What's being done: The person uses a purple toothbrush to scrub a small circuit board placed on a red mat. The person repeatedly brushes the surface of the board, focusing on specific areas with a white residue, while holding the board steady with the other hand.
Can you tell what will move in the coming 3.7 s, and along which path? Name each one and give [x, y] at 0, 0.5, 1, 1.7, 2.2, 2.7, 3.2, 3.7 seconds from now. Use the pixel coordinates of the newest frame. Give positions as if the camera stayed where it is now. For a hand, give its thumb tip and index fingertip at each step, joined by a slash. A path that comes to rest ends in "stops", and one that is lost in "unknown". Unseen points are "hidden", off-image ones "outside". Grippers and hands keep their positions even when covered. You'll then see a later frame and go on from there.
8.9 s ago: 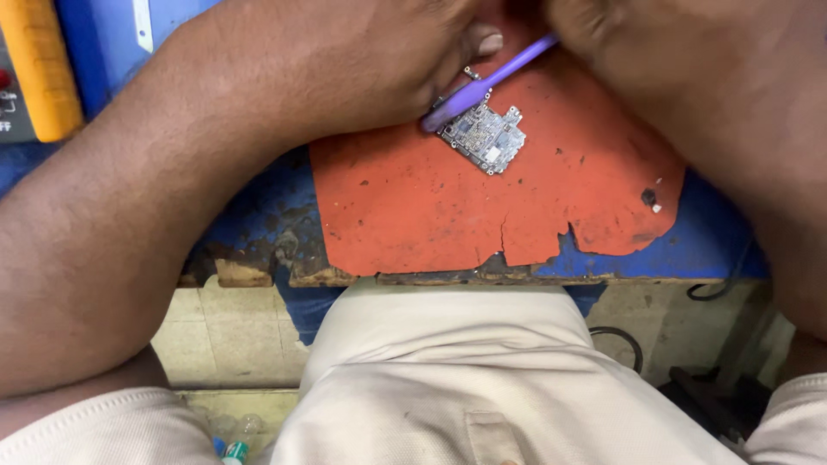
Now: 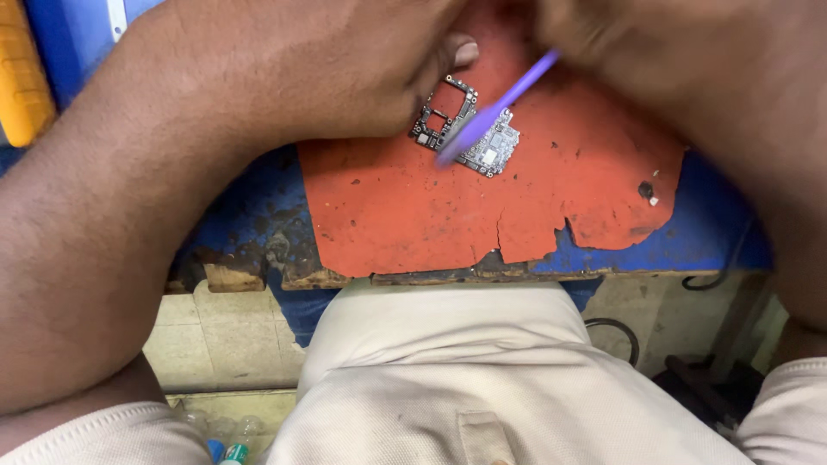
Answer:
purple toothbrush: hidden [505, 101] outside hidden hidden [397, 102] [395, 64] [399, 53]

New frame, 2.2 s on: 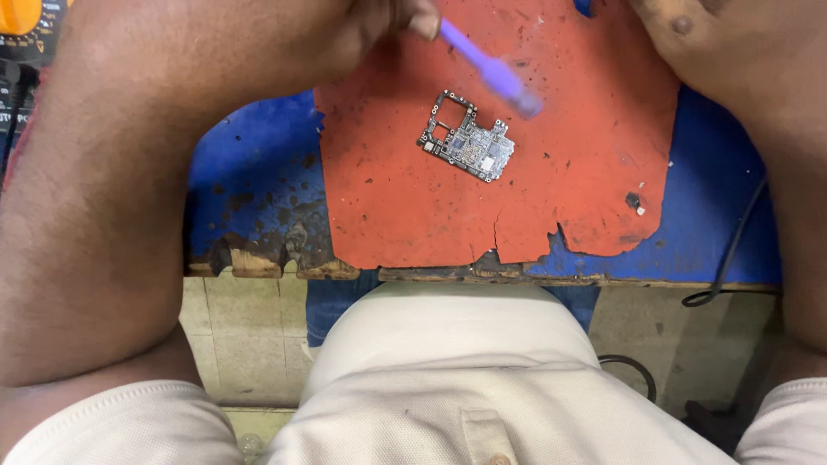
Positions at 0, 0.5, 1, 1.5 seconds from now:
purple toothbrush: hidden [410, 110] [409, 78] [414, 71]

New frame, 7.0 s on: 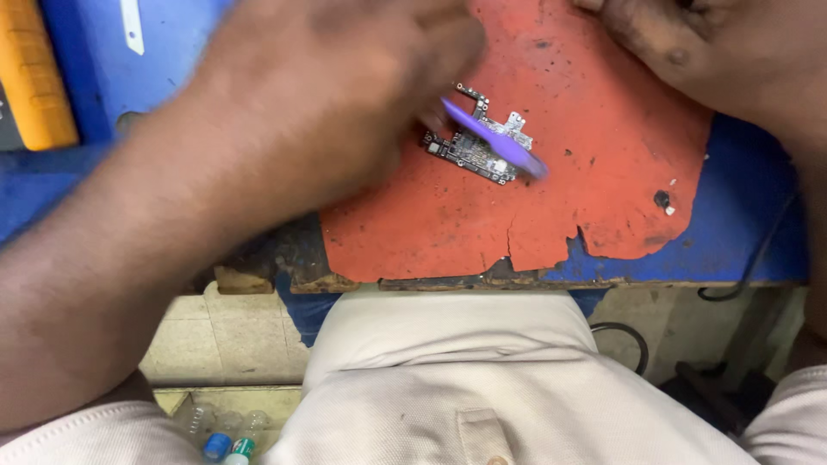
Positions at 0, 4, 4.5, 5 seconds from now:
purple toothbrush: [455, 112] [391, 118] [405, 131] [423, 108]
left hand: [397, 79]/[408, 83] [311, 111]/[327, 84] [364, 131]/[371, 110] [370, 98]/[366, 85]
right hand: [601, 0]/[596, 7] [594, 22]/[590, 25] unknown

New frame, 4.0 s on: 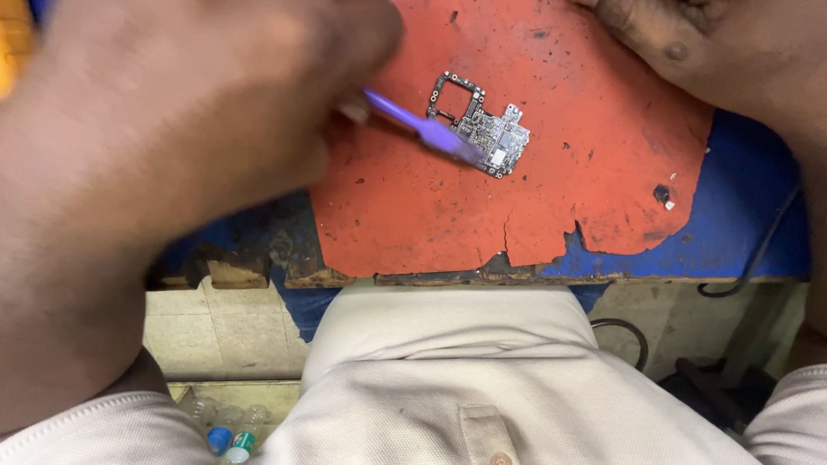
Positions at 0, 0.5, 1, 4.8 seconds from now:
purple toothbrush: [390, 108] [404, 122] [423, 98] [421, 90]
left hand: [308, 100]/[324, 72] [362, 121]/[369, 100] [368, 88]/[364, 74] [372, 56]/[370, 60]

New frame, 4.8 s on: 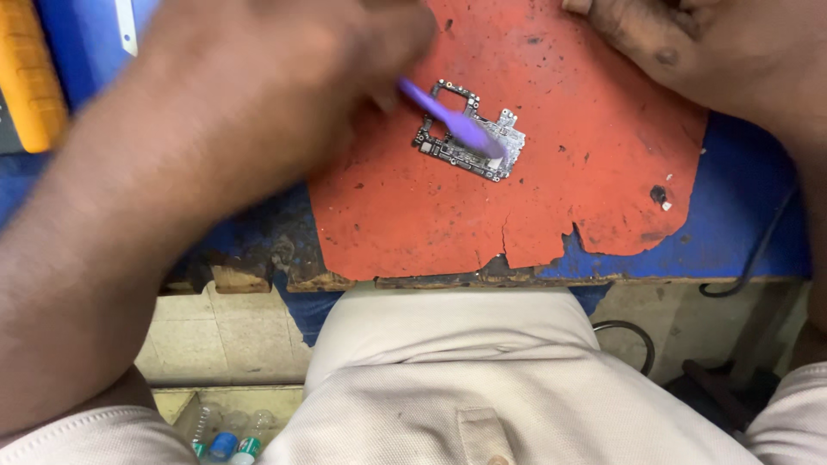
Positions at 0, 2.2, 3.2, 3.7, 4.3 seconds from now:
purple toothbrush: [420, 98] [438, 142] [422, 85] [426, 93] [409, 90]
left hand: [372, 65]/[371, 69] [388, 117]/[387, 112] [359, 68]/[371, 61] [373, 67]/[378, 66] [383, 82]/[381, 67]
right hand: [607, 10]/[595, 7] [600, 8]/[604, 9] [591, 9]/[592, 11] [593, 13]/[598, 15] [585, 15]/outside

